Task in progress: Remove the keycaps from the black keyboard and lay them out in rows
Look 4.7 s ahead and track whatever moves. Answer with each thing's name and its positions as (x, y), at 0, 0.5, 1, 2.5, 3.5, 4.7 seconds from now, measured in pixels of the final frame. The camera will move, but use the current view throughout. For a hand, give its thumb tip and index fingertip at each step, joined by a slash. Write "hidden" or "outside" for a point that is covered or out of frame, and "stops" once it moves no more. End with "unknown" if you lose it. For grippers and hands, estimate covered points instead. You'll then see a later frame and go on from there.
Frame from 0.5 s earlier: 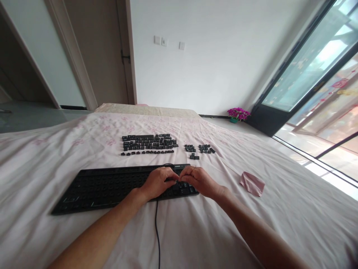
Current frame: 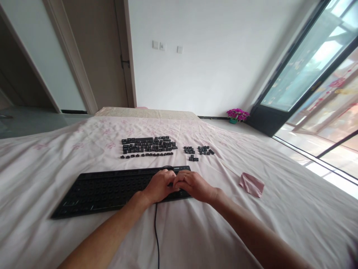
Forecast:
wire keycap puller: (178, 180) (186, 178) (182, 184) (190, 177) (181, 173) hidden
black square keycap: hidden hidden hidden (182, 183) (175, 171) (204, 156)
left hand: (180, 189)/(176, 187) (180, 189)/(179, 189) (180, 189)/(180, 189) (181, 185)/(181, 179) (176, 174)/(173, 171) (173, 174)/(177, 174)
right hand: (177, 184)/(175, 188) (181, 181)/(179, 187) (180, 184)/(178, 191) (190, 175)/(182, 180) (177, 174)/(174, 170) (206, 154)/(206, 154)

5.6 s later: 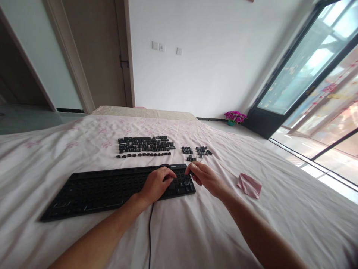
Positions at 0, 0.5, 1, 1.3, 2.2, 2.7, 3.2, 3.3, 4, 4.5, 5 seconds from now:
wire keycap puller: (191, 173) (185, 178) (189, 177) (190, 180) (184, 171) (212, 157) (206, 162) (204, 163) (191, 175) (190, 177) (192, 179)
black square keycap: hidden hidden hidden hidden (179, 168) (208, 156) stops
left hand: (171, 178)/(176, 178) (171, 179)/(176, 179) (183, 186)/(184, 184) (186, 185)/(184, 184) (179, 176)/(176, 162) (177, 177)/(179, 167) (177, 177)/(180, 168) (177, 177)/(180, 168) (179, 181)/(184, 178) (182, 185)/(187, 182) (188, 184)/(186, 183)
right hand: (190, 165)/(187, 174) (184, 175)/(185, 178) (186, 176)/(184, 181) (188, 179)/(185, 183) (180, 175)/(180, 176) (209, 157)/(207, 157) (207, 155)/(206, 155) (208, 153)/(208, 155) (193, 174)/(191, 175) (188, 178)/(187, 179) (191, 179)/(188, 183)

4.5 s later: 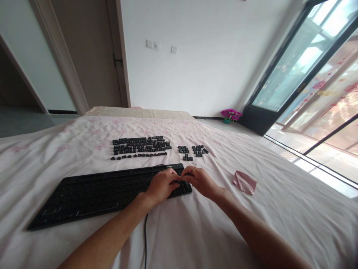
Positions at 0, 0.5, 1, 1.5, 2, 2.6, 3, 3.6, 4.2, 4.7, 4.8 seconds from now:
wire keycap puller: (185, 176) (188, 179) (188, 186) (181, 170) (211, 155) (206, 158) (200, 161) (180, 183) (176, 185) (182, 184) (182, 186)
black square keycap: hidden hidden hidden (174, 167) (206, 154) (205, 155) (204, 156) (200, 157) stops
left hand: (178, 184)/(183, 181) (184, 183)/(182, 183) (181, 179)/(181, 179) (177, 174)/(176, 164) (176, 175)/(177, 165) (177, 174)/(178, 167) (172, 171)/(176, 173) (165, 181)/(170, 181) (168, 187)/(171, 186) (181, 190)/(176, 191) (180, 190)/(176, 192)
right hand: (184, 177)/(182, 179) (186, 179)/(183, 182) (182, 182)/(178, 182) (183, 171)/(180, 171) (207, 156)/(205, 155) (208, 154)/(207, 153) (200, 151)/(194, 160) (178, 180)/(181, 180) (174, 188)/(175, 190) (178, 188)/(178, 190) (178, 190)/(178, 192)

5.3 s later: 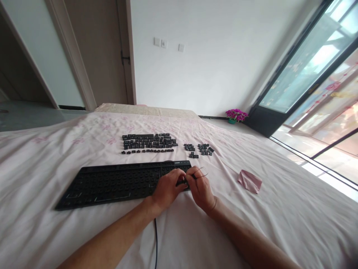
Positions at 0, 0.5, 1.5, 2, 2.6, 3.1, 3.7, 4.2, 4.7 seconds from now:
wire keycap puller: (194, 176) (188, 170) (201, 167) (207, 165) (198, 176) (194, 178) (196, 179) (196, 184) (203, 177)
black keycap: hidden (182, 168) (206, 157) stops
left hand: (187, 183)/(185, 179) (182, 182)/(182, 165) (180, 177)/(185, 173) (180, 178)/(185, 173) (181, 180)/(186, 178) (184, 184)/(189, 180) (194, 186)/(191, 184) (193, 185)/(190, 186) (187, 179)/(189, 173)
right hand: (189, 175)/(186, 179) (188, 172)/(186, 171) (209, 157)/(208, 156) (207, 155)/(201, 164) (197, 179)/(195, 179) (193, 180)/(191, 181) (194, 179)/(191, 183) (194, 184)/(191, 187) (200, 174)/(194, 175)

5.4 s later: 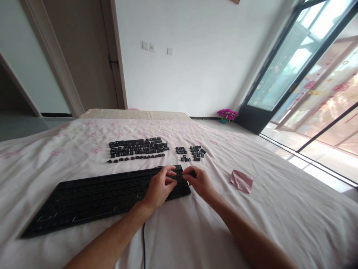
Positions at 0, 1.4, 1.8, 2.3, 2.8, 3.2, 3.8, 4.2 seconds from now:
wire keycap puller: (190, 174) (213, 160) (210, 157) (210, 156) (200, 174) (192, 181) (190, 183) (189, 182)
black square keycap: (182, 176) (207, 160) (204, 159) stops
left hand: (175, 182)/(175, 169) (175, 182)/(179, 180) (176, 183)/(179, 181) stops
right hand: (185, 175)/(184, 175) (208, 161)/(206, 159) (207, 160)/(204, 158) (206, 156)/(205, 156) (197, 169)/(193, 169) (192, 180)/(190, 182) (188, 184)/(186, 187) (187, 182)/(185, 184)

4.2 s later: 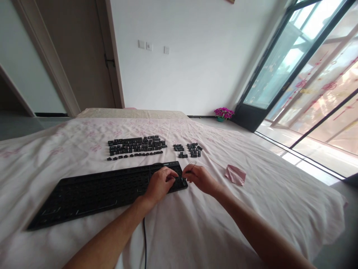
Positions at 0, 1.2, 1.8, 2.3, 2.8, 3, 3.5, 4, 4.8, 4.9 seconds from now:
long black keycap: hidden hidden hidden (179, 170) (180, 171) (180, 173) (178, 173) (179, 175) (206, 156) (205, 155)
left hand: (172, 180)/(178, 178) (185, 180)/(185, 179) (183, 183)/(182, 180) (177, 171)/(181, 166) (177, 171)/(180, 165) (178, 172)/(180, 167) (177, 171)/(179, 167) (176, 171)/(176, 165) stops
right hand: (184, 176)/(183, 178) (184, 176)/(182, 179) (186, 175)/(183, 178) (189, 167)/(188, 170) (184, 176)/(185, 179) (183, 179)/(182, 182) (180, 180)/(180, 179) (180, 180)/(178, 176) (208, 157)/(207, 155) (208, 157)/(206, 156)

